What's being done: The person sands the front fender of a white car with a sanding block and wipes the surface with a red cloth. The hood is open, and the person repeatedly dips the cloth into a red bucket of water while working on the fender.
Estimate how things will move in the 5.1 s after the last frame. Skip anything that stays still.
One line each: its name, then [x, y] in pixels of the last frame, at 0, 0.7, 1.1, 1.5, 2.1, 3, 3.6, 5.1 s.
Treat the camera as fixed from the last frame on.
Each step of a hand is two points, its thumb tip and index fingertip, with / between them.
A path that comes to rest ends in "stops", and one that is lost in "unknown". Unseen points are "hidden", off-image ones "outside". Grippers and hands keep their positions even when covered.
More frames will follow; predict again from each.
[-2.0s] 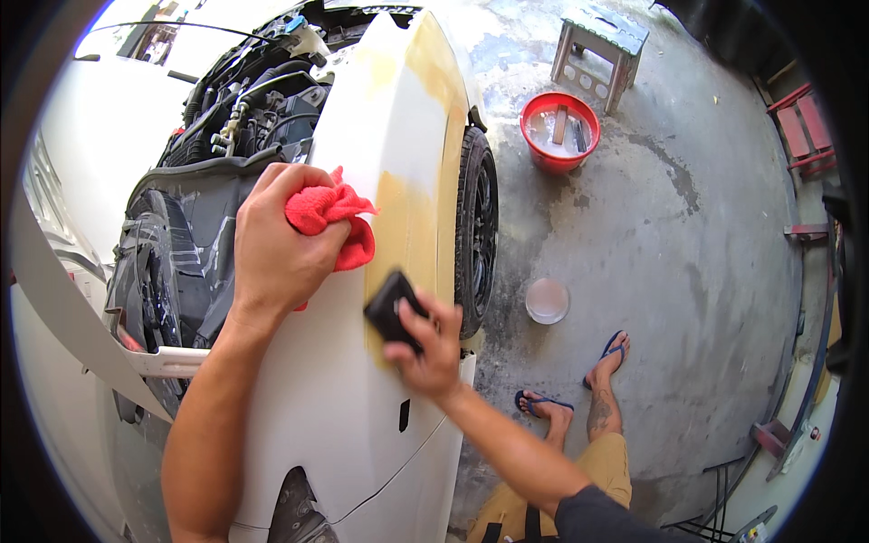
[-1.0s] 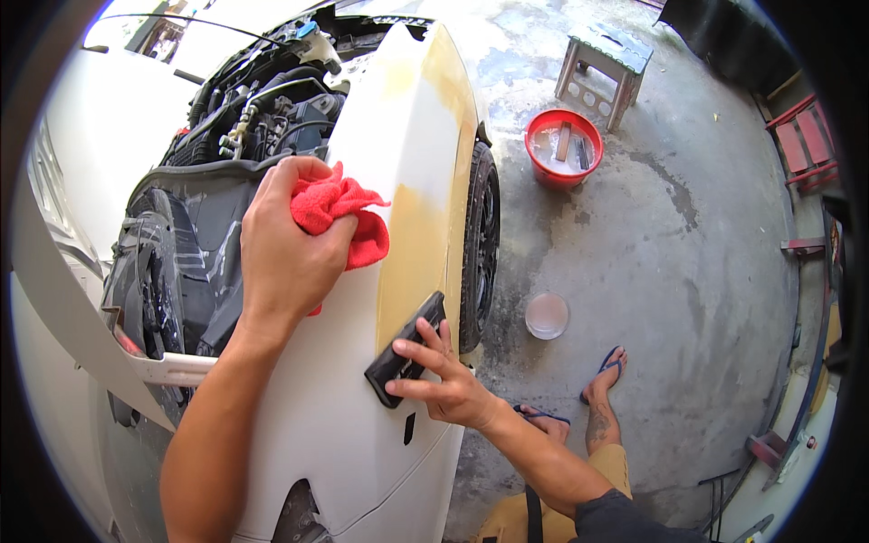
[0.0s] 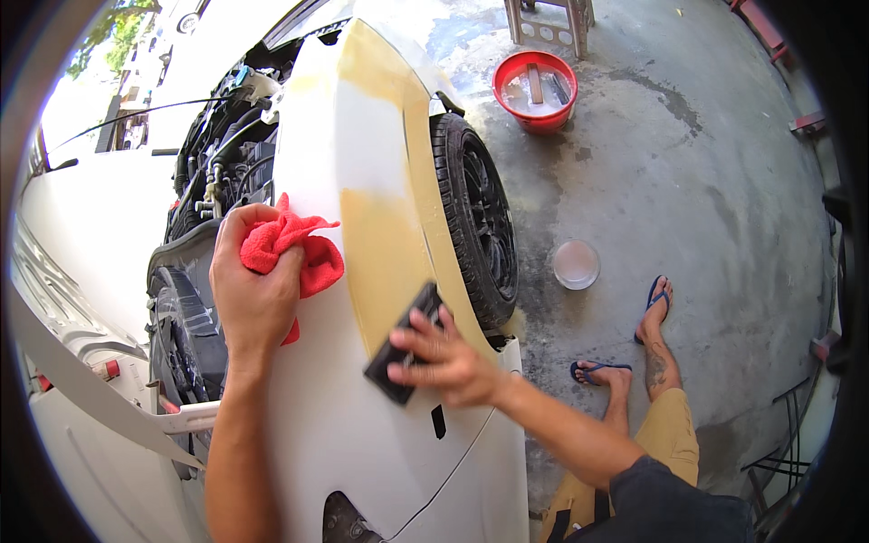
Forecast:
red cloth: [291, 248] [283, 245] [284, 243] [290, 240] [290, 235] [278, 233] [272, 232] [281, 223]
black sanding block: [406, 343] [384, 274] [385, 266] [401, 291] [382, 252] [375, 217] [395, 309] [379, 246]
left hand: [290, 241]/[273, 221] [284, 241]/[265, 219] [287, 241]/[267, 221] [291, 242]/[271, 220] [292, 234]/[269, 213] [283, 230]/[260, 211] [272, 229]/[247, 205] [280, 221]/[260, 200]
right hand: [424, 362]/[382, 364] [414, 323]/[366, 307] [414, 314]/[370, 301] [433, 328]/[385, 309] [409, 290]/[364, 267] [402, 258]/[360, 226] [416, 337]/[374, 311] [382, 296]/[388, 257]

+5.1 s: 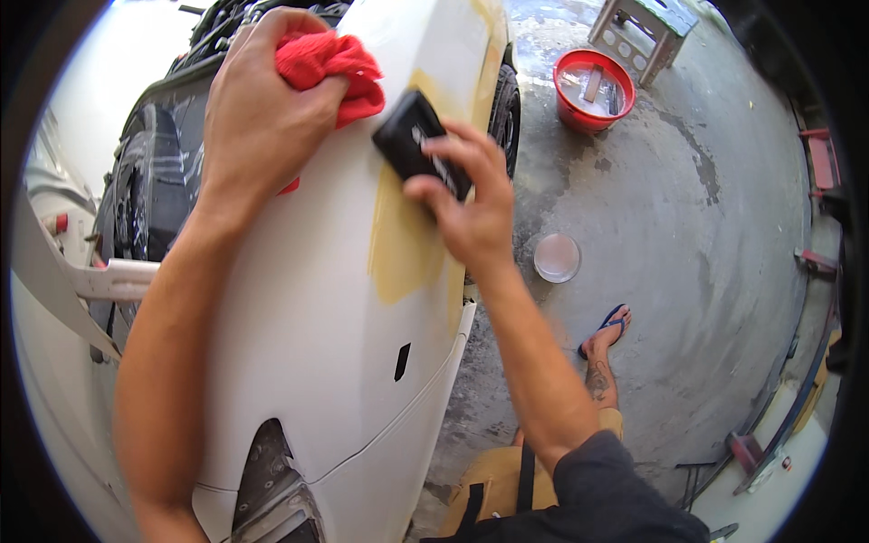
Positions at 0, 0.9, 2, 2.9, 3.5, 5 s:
red cloth: [333, 71] [288, 211] [371, 169] [357, 173] [316, 167] [296, 159]
black sanding block: [421, 147] [453, 138] [449, 202] [457, 160] [416, 142] [389, 251]
left hand: [335, 67]/[321, 36] [360, 243]/[365, 217] [373, 188]/[351, 141] [356, 195]/[343, 142] [344, 165]/[326, 125] [320, 151]/[313, 117]
right hand: [399, 201]/[426, 161] [441, 150]/[465, 132] [452, 178]/[468, 171] [439, 164]/[472, 149] [383, 182]/[426, 138] [397, 270]/[402, 270]

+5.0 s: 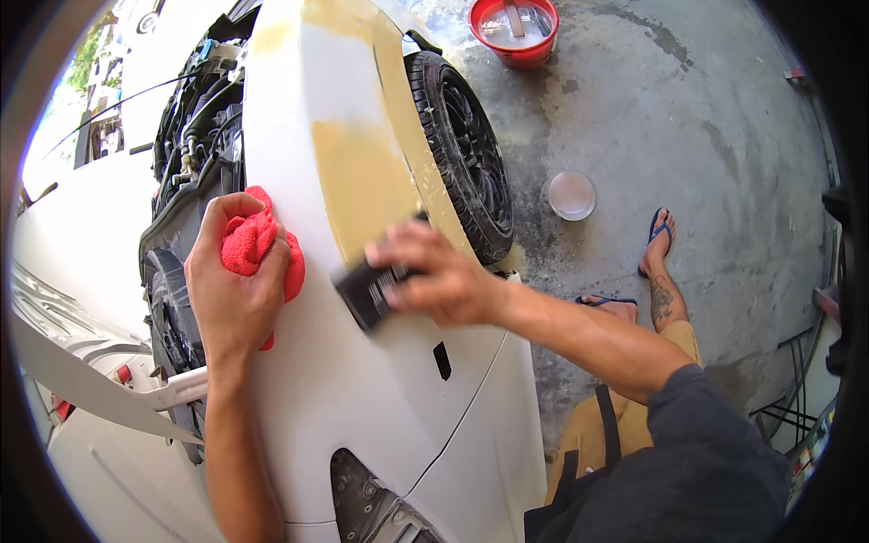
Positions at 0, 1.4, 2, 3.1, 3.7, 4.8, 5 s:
red cloth: [261, 248] [271, 252] [278, 241] [288, 239] [282, 242] [270, 242] [262, 239]
black sanding block: [382, 274] [401, 250] [396, 196] [406, 204] [394, 201] [407, 309] [356, 176]
left hand: [275, 233]/[255, 212] [286, 245]/[264, 224] [287, 239]/[264, 218] [293, 247]/[268, 217] [299, 246]/[272, 219] [283, 231]/[258, 210] [278, 223]/[251, 202]
right hand: [397, 286]/[398, 285] [416, 273]/[390, 281] [430, 249]/[400, 262] [433, 268]/[418, 281] [432, 270]/[397, 278] [418, 322]/[392, 339] [394, 246]/[359, 241]

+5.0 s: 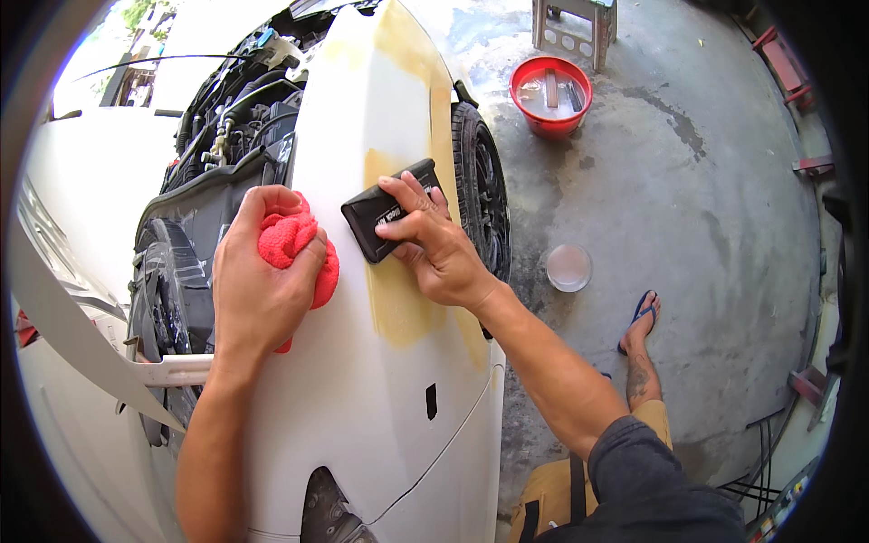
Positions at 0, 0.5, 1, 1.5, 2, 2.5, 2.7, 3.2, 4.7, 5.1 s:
red cloth: [295, 246] [285, 242] [285, 239] [283, 239] [283, 240] [284, 244] [282, 243] [289, 245] [327, 200] [326, 209]
black sanding block: [390, 210] [398, 328] [389, 254] [374, 152] [404, 310] [401, 302] [396, 250] [422, 339] [404, 255] [388, 180]
left hand: [315, 234]/[292, 206] [294, 226]/[272, 194] [294, 218]/[266, 186] [294, 214]/[264, 183] [293, 218]/[262, 182] [296, 221]/[268, 186] [298, 224]/[270, 186] [306, 229]/[283, 183] [334, 208]/[315, 190] [339, 210]/[317, 195]
right hand: [408, 285]/[379, 272] [411, 332]/[363, 310] [400, 284]/[357, 255] [380, 222]/[349, 188] [411, 319]/[387, 329] [405, 322]/[397, 333] [404, 298]/[398, 305] [424, 328]/[396, 317] [381, 213]/[408, 172] [376, 188]/[398, 147]

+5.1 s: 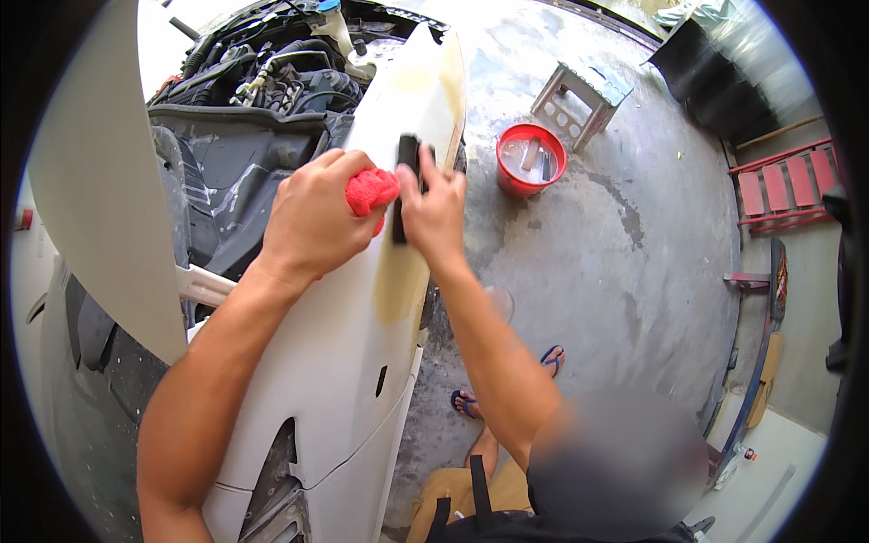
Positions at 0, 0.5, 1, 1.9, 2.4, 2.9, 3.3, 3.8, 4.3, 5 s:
red cloth: [371, 193] [366, 195] [345, 192] [344, 198] [347, 202] stops
black sanding block: [406, 187] [385, 290] [409, 168] [406, 206] [397, 256] [393, 250] [414, 218] [417, 187] [409, 327] [413, 282]
right hand: [398, 190]/[421, 165] [374, 262]/[394, 223] [383, 207]/[410, 178] [382, 233]/[400, 199] [376, 263]/[402, 223] [381, 250]/[413, 207] [390, 247]/[407, 210] [394, 228]/[426, 189] [392, 312]/[418, 274] [399, 314]/[421, 279]

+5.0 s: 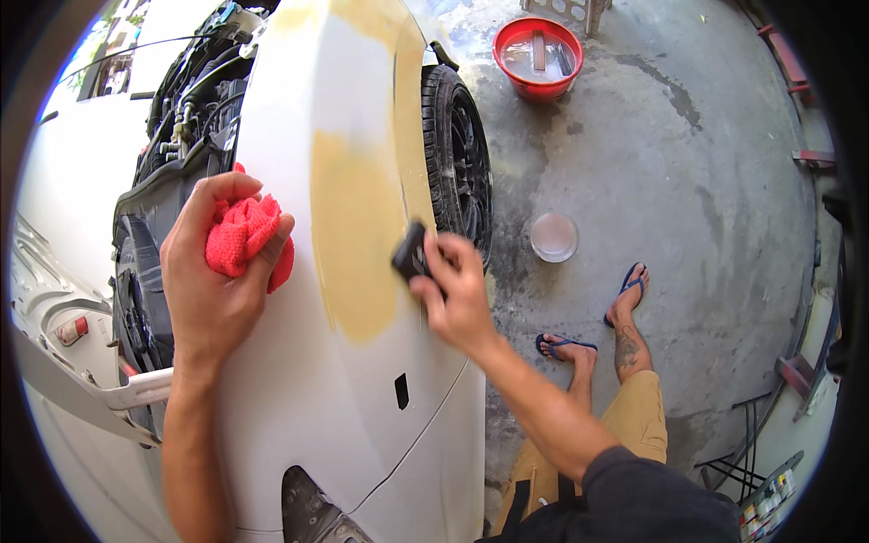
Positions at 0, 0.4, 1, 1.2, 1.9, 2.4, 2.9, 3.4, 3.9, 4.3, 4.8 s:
red cloth: [247, 238] [248, 238] [253, 239] [254, 238] [266, 233] [285, 226] [286, 221] [275, 226] [292, 256] [293, 260] [274, 238]
black sanding block: [418, 258] [419, 254] [417, 273] [416, 274] [399, 214] [362, 111] [363, 277] [362, 205] [368, 158] [356, 192] [367, 289]
left hand: [284, 223]/[251, 192] [285, 222]/[251, 192] [292, 230]/[254, 195] [292, 230]/[256, 197] [292, 227]/[258, 193] [300, 234]/[265, 196] [298, 231]/[263, 192] [292, 232]/[260, 191] [290, 269]/[294, 235] [292, 266]/[275, 258] [282, 233]/[260, 233]
right hand: [414, 300]/[424, 253] [413, 305]/[422, 261] [412, 318]/[423, 268] [412, 294]/[423, 244] [385, 213]/[397, 165] [366, 178]/[370, 135] [351, 271]/[352, 231] [351, 236]/[351, 199] [357, 216]/[366, 179] [345, 250]/[354, 210] [342, 279]/[349, 241]

